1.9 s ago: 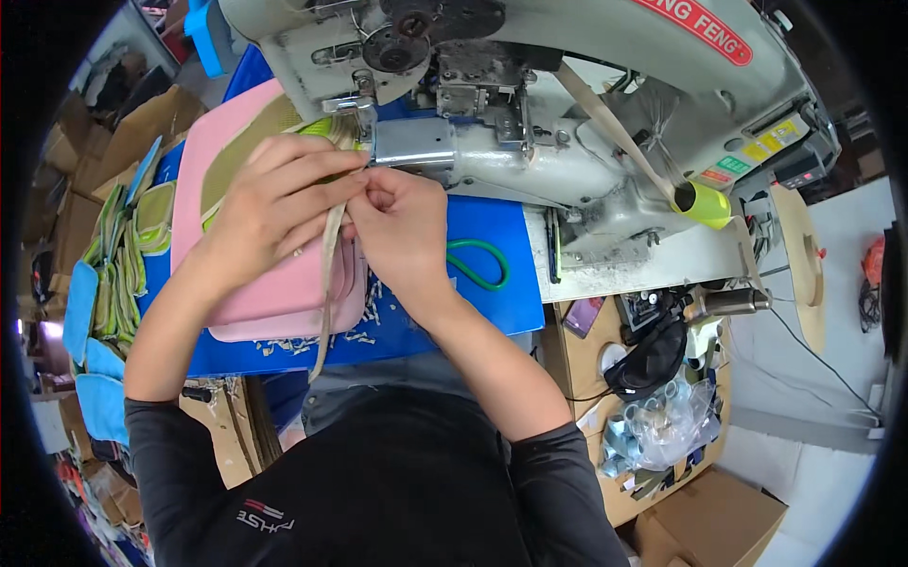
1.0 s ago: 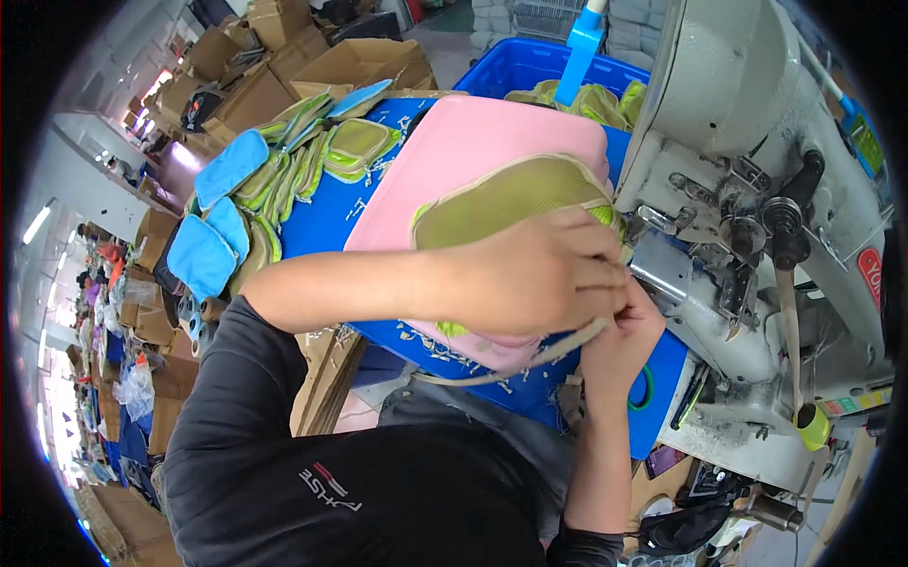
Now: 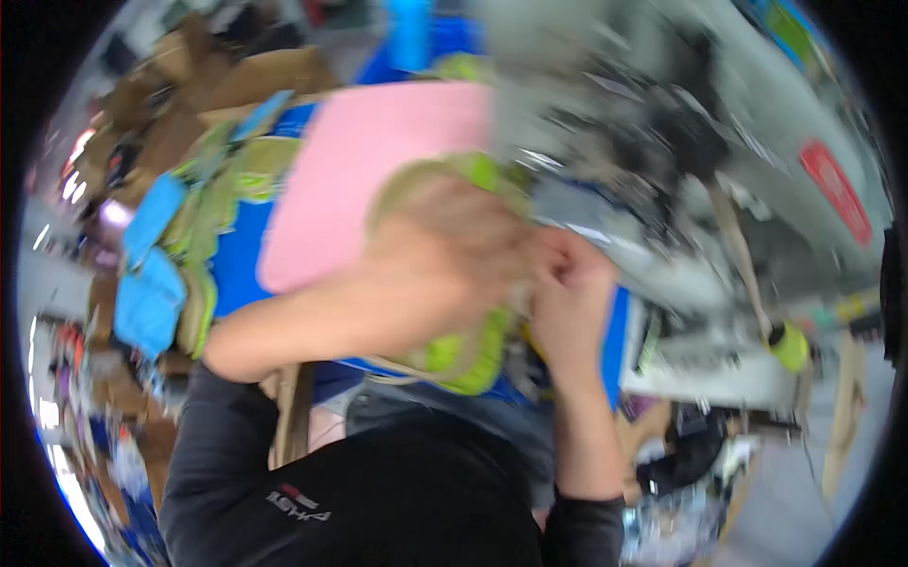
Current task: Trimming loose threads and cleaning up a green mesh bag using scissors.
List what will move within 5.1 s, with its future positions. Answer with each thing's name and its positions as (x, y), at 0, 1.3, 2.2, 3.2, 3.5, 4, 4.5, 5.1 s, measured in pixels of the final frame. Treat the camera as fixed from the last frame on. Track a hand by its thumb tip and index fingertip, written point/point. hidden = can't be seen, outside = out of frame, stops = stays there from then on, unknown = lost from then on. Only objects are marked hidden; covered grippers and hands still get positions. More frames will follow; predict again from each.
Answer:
green mesh bag: (447, 269) (463, 265) (436, 234) (415, 248) (423, 252) (438, 257) (443, 234) (448, 193)
beige binding strip: (461, 369) (537, 298) (553, 373) (557, 443) (490, 380) (503, 398) (540, 344) (525, 346)
left hand: (483, 290)/(513, 253) (490, 122)/(477, 101) (507, 297)/(522, 274) (542, 362)/(545, 318) (518, 358)/(522, 322) (505, 378)/(517, 344) (518, 342)/(534, 305) (525, 319)/(544, 281)
right hand: (530, 248)/(524, 244) (532, 262)/(527, 278) (544, 417)/(557, 379) (541, 564)/(522, 560) (602, 349)/(574, 330) (533, 278)/(522, 297) (547, 252)/(534, 267) (548, 257)/(539, 258)

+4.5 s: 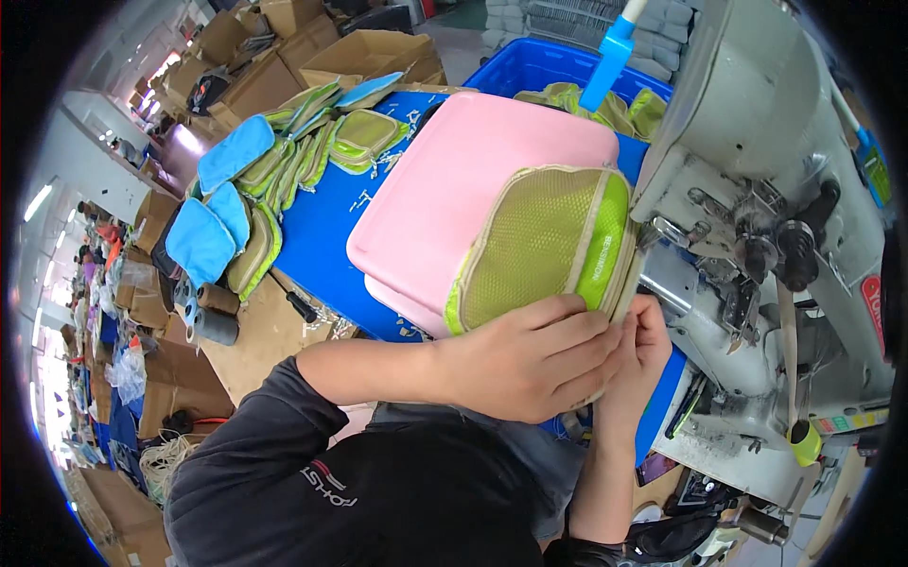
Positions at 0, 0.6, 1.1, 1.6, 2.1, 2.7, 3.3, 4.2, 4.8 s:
green mesh bag: (542, 261) (555, 223) (560, 218) (560, 218) (560, 218) (560, 218) (556, 206) (562, 184) (558, 180)
beige binding strip: (602, 386) (588, 384) (600, 359) (546, 441) (395, 365) (571, 453) (592, 344) (549, 351) (521, 350)
left hand: (585, 378)/(610, 348) (597, 359)/(624, 329) (557, 422)/(585, 400) (456, 464)/(484, 452) (225, 321)/(225, 335) (489, 344)/(505, 296) (598, 324)/(626, 312) (598, 305)/(624, 290) (584, 304)/(610, 288)
right hand: (627, 303)/(612, 313) (626, 307)/(618, 306) (629, 319)/(605, 321) (619, 374)/(594, 372) (727, 353)/(706, 336) (545, 482)/(535, 471) (621, 323)/(614, 322) (610, 294)/(606, 290) (591, 287)/(592, 294)

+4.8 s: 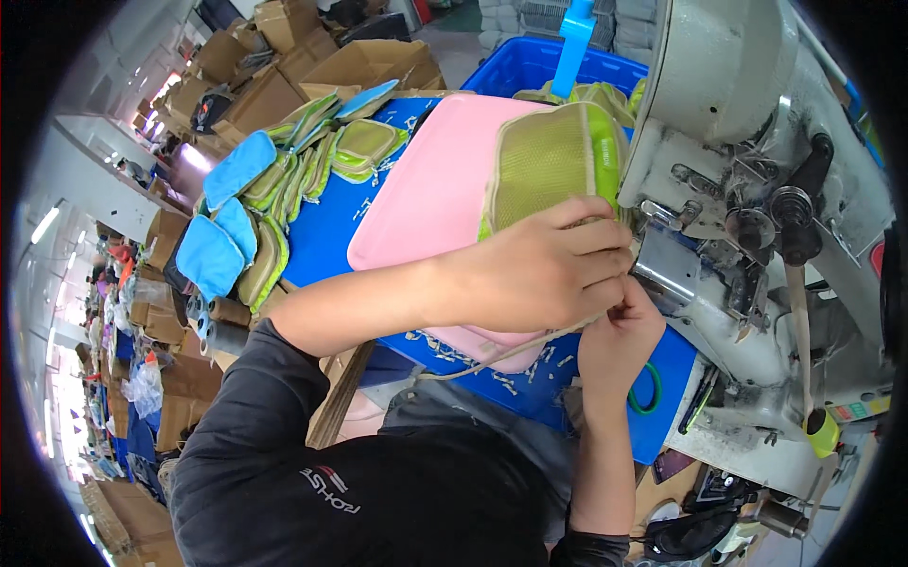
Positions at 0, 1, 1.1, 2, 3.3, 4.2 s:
green mesh bag: (550, 173) (507, 216) (503, 214) (525, 215) (530, 219) (523, 208)
beige binding strip: (522, 347) (544, 362) (544, 357) (552, 371) (542, 330) (536, 367)
left hand: (583, 297)/(609, 279) (584, 315)/(615, 292) (588, 312)/(619, 288) (593, 334)/(626, 309) (233, 566)/(253, 542) (581, 322)/(619, 296)
right hand: (591, 280)/(593, 287) (618, 279)/(610, 280) (620, 276)/(609, 277) (620, 288)/(618, 280) (602, 267)/(593, 263) (619, 289)/(617, 271)

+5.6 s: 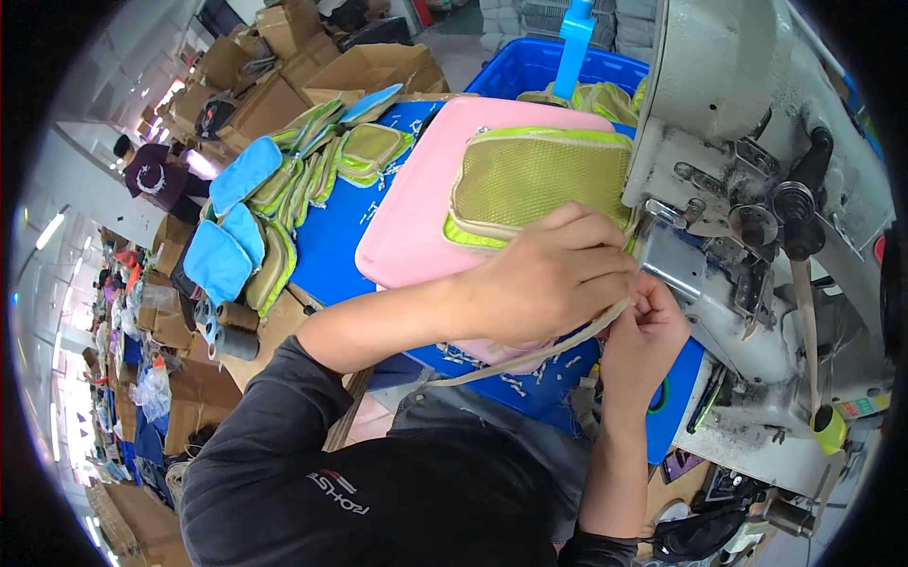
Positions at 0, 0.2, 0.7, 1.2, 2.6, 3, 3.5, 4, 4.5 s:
green mesh bag: (536, 187) (536, 184) (533, 190) (514, 216) (544, 264) (549, 270) (550, 274) (546, 278) (552, 263)
beige binding strip: (542, 354) (537, 341) (526, 345) (551, 355) (592, 370) (603, 367) (610, 370) (609, 369) (587, 373)
left hand: (602, 300)/(626, 285) (600, 289)/(625, 269) (592, 295)/(618, 276) (584, 304)/(625, 282) (599, 305)/(631, 285) (604, 307)/(626, 283) (621, 294)/(632, 271) (610, 298)/(625, 281) (622, 290)/(633, 255)
right hand: (617, 281)/(614, 275) (616, 276)/(609, 277) (592, 279)/(591, 287) (616, 285)/(605, 280) (619, 300)/(606, 312) (621, 303)/(612, 316) (621, 309)/(617, 316) (619, 306)/(616, 321) (598, 345)/(592, 350)

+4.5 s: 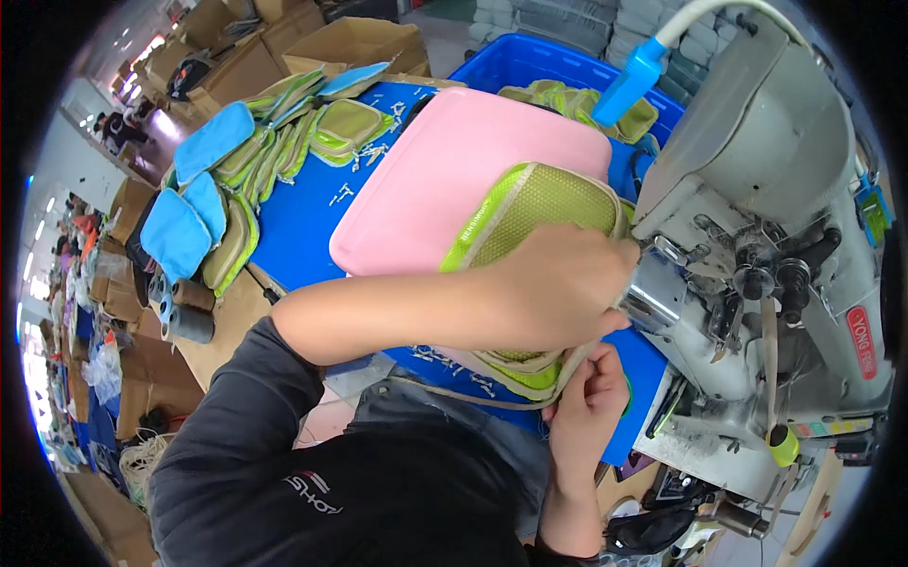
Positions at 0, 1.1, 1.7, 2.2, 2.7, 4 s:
beige binding strip: (563, 380) (566, 364) (527, 364) (507, 354) (477, 344) (487, 350)
scissors with green and yellow handles: (624, 390) (594, 406) (641, 400) (631, 375) (612, 405) (601, 396)
left hand: (603, 304)/(619, 273) (622, 321)/(613, 317) (600, 325)/(583, 335) (601, 322)/(585, 337) (622, 290)/(585, 294) (626, 307)/(590, 325)
right hand: (574, 353)/(568, 358) (592, 420)/(615, 385) (642, 436)/(645, 423) (601, 423)/(634, 397) (613, 457)/(579, 422) (630, 428)/(556, 432)

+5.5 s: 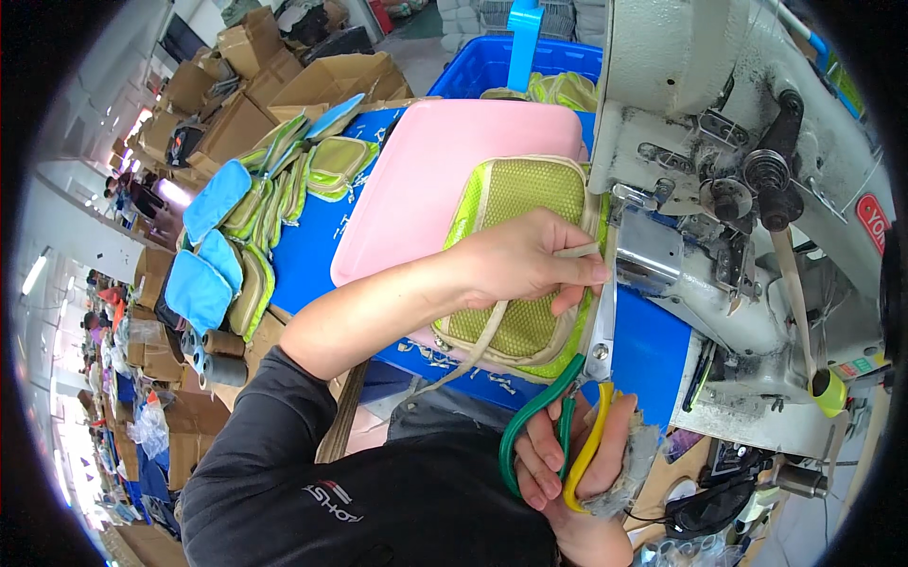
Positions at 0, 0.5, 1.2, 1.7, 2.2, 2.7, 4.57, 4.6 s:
green mesh bag: (522, 258) (527, 267) (521, 276) (528, 268) (538, 269) stops
beige binding strip: (482, 340) (476, 349) (463, 344) (462, 333) (472, 334) stops
scissors with green and yellow handles: (599, 354) (601, 355) (646, 384) (684, 347) (698, 366) (715, 333) (702, 320) (702, 320)
left hand: (611, 273)/(599, 292) (604, 277)/(588, 296) (579, 250)/(591, 233) (597, 270)/(594, 248) (593, 253)/(601, 234) (600, 257)/(609, 232) (601, 245)/(605, 226) (602, 245)/(605, 226)
right hand: (644, 381)/(556, 411) (649, 372)/(568, 402) (654, 431)/(641, 424) (701, 385)/(704, 381) (709, 417)/(723, 390) (727, 381)/(732, 352) (707, 376)/(727, 351) (706, 378)/(726, 351)

